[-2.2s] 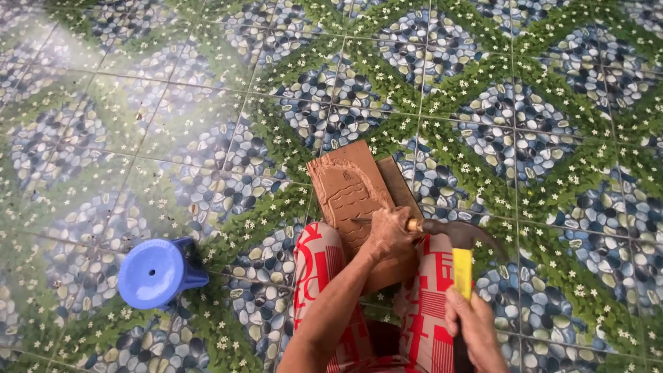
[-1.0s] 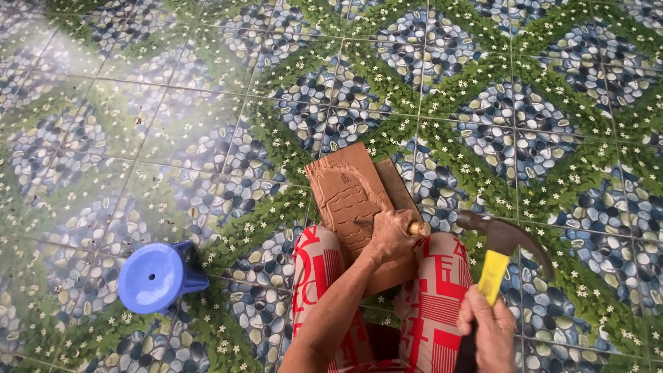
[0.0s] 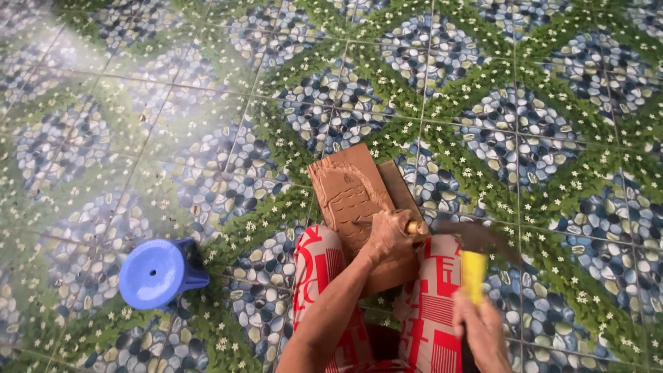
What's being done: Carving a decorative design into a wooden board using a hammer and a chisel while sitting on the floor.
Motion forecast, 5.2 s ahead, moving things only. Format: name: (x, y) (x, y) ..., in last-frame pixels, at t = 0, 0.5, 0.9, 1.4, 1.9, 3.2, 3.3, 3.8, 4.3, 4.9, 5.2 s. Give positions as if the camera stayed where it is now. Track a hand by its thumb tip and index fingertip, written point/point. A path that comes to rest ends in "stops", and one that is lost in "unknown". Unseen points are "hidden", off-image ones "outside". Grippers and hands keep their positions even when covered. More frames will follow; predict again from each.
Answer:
claw hammer with yellow and black handle: (472, 282) (491, 285) (488, 285) (495, 283) (458, 280) (469, 287) (464, 286) (452, 278) (431, 236) (425, 261) (454, 266)
wooden-handled chisel: (393, 225) (400, 229) (397, 226) (394, 223) (390, 224) (348, 251) (345, 253) (324, 224) (303, 196) (303, 176) (322, 149)
carved reddish wooden board: (363, 218) (363, 218) (363, 218) (363, 218) (363, 218) (363, 218) (363, 218) (363, 218) (358, 219) (361, 219) (388, 195)
left hand: (418, 231)/(407, 228) (421, 235)/(415, 229) (417, 232)/(413, 227) (421, 229)/(404, 224) (412, 226)/(404, 225) (368, 243)/(369, 220) (366, 251)/(368, 223) (374, 264)/(368, 241) (310, 195)/(306, 182) (315, 176)/(300, 175) (345, 143)/(346, 138)
right hand: (460, 297)/(451, 304) (474, 295)/(470, 301) (472, 295)/(468, 300) (475, 295)/(467, 301) (446, 294)/(446, 316) (458, 297)/(452, 307) (454, 296)/(450, 304) (443, 289)/(443, 303) (422, 248)/(433, 241) (409, 267)/(415, 265) (430, 270)/(441, 269)

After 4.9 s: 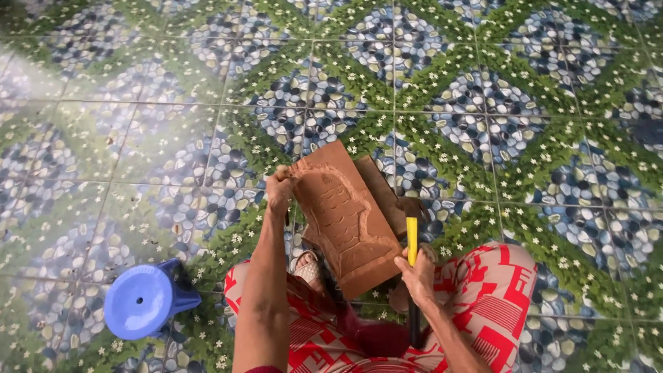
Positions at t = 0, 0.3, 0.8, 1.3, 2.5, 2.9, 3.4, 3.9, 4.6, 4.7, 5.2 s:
claw hammer with yellow and black handle: (412, 251) (440, 252) (524, 275) (532, 282) (429, 272) (458, 253) (422, 262) (403, 252) (392, 251) (394, 251) (454, 262)
wooden-handled chisel: (283, 181) (297, 153) (359, 116) (358, 114) (311, 174) (331, 189) hidden hidden hidden hidden (310, 221)
carved reddish wooden board: (346, 218) (368, 191) (440, 178) (446, 184) (359, 227) stops
left hand: (295, 180)/(280, 180) (319, 145)/(320, 139) (391, 109)/(395, 93) (394, 111)/(393, 88) (315, 179)/(310, 179) (332, 185)/(338, 181) (371, 257)/(358, 226) (384, 285)/(366, 251) (384, 286)/(366, 251) (382, 286)/(366, 254) (337, 219)/(326, 210)
right hand: (398, 258)/(403, 256) (418, 259)/(428, 256) (479, 277)/(514, 274) (487, 287)/(509, 285) (407, 278)/(417, 274) (441, 254)/(442, 255) (411, 268)/(409, 269) (395, 260)/(397, 266) (390, 266)/(397, 261) (392, 267)/(398, 263) (446, 268)/(442, 266)

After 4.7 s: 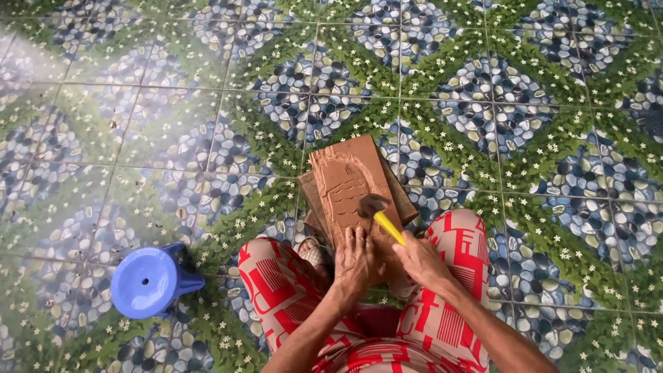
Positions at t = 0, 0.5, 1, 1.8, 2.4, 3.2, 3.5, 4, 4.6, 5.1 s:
claw hammer with yellow and black handle: (397, 235) (457, 247) (460, 245) (460, 247) (432, 257) (522, 237) (558, 246) (555, 256) (459, 243) (436, 249)
wooden-handled chisel: hidden (314, 201) (352, 182) (351, 181) (309, 168) (322, 149) (348, 148) (347, 135) (292, 166) (291, 174)
carved reddish wooden board: (358, 208) (358, 208) (358, 208) (358, 208) (362, 214) (410, 173) (440, 174) (444, 167) (369, 201) (355, 216)
left hand: (384, 270)/(368, 238) (341, 199)/(330, 191) (371, 177)/(364, 183) (360, 178)/(358, 181) (317, 173)/(308, 176) (345, 138)/(334, 135) (374, 139)/(359, 130) (377, 131)/(364, 118) (309, 164)/(304, 165) (299, 180)/(296, 182)
right hand: (394, 250)/(400, 247) (448, 253)/(444, 251) (448, 252)/(449, 254) (447, 252)/(449, 258) (412, 270)/(418, 248) (484, 249)/(501, 237) (517, 250)/(537, 242) (512, 261)/(536, 252) (436, 246)/(447, 240) (414, 255)/(423, 250)

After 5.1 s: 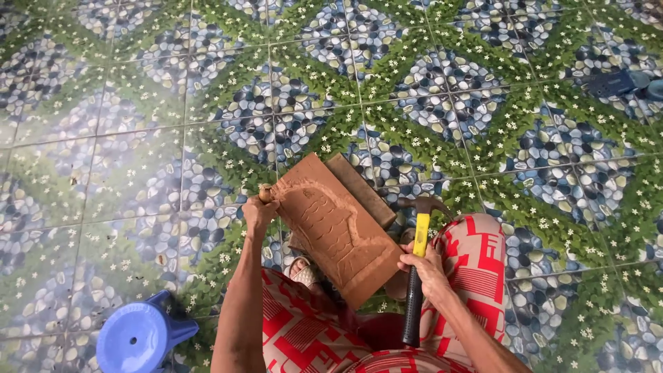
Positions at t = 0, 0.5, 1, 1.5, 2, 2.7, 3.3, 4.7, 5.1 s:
claw hammer with yellow and black handle: (420, 246) (438, 232) (440, 236) (439, 231) stops
wooden-handled chisel: (265, 199) (292, 201) (314, 209) (315, 204) (314, 205) (325, 205) (320, 196) (307, 202) (306, 204)
left hand: (275, 203)/(272, 206) (305, 198)/(301, 191) (329, 191)/(323, 204) (330, 191)/(326, 200) (323, 196)/(319, 203) (333, 199)/(331, 200) (317, 185)/(324, 196) (303, 183)/(303, 181) (311, 190)/(308, 193)
right hand: (400, 255)/(408, 248) (421, 241)/(427, 238) (428, 245)/(430, 250) (425, 237)/(428, 254) (429, 242)/(430, 245) stops

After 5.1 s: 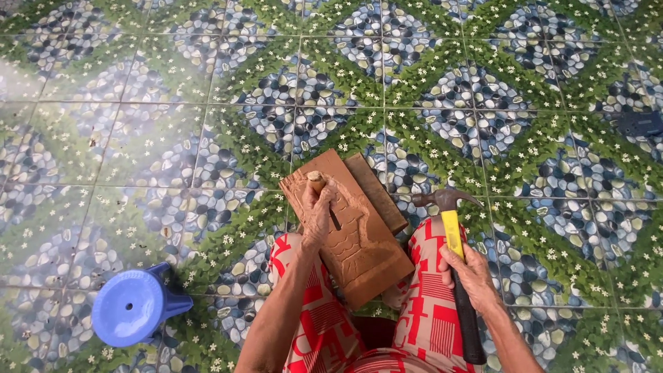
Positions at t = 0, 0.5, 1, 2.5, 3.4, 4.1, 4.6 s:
claw hammer with yellow and black handle: (454, 245) (455, 245) (455, 245) (381, 177) (376, 172) (376, 178) (377, 178)
left hand: (331, 184)/(327, 188) (328, 185)/(327, 186) (326, 186)/(327, 187) (351, 191)/(344, 193) (344, 187)/(339, 192) (340, 189)/(335, 192) (338, 187)/(333, 192)
right hand: (444, 251)/(443, 255) (444, 251)/(445, 258) (444, 252)/(445, 257) (382, 187)/(386, 191) (375, 185)/(390, 191) (377, 190)/(390, 197) (378, 193)/(392, 199)

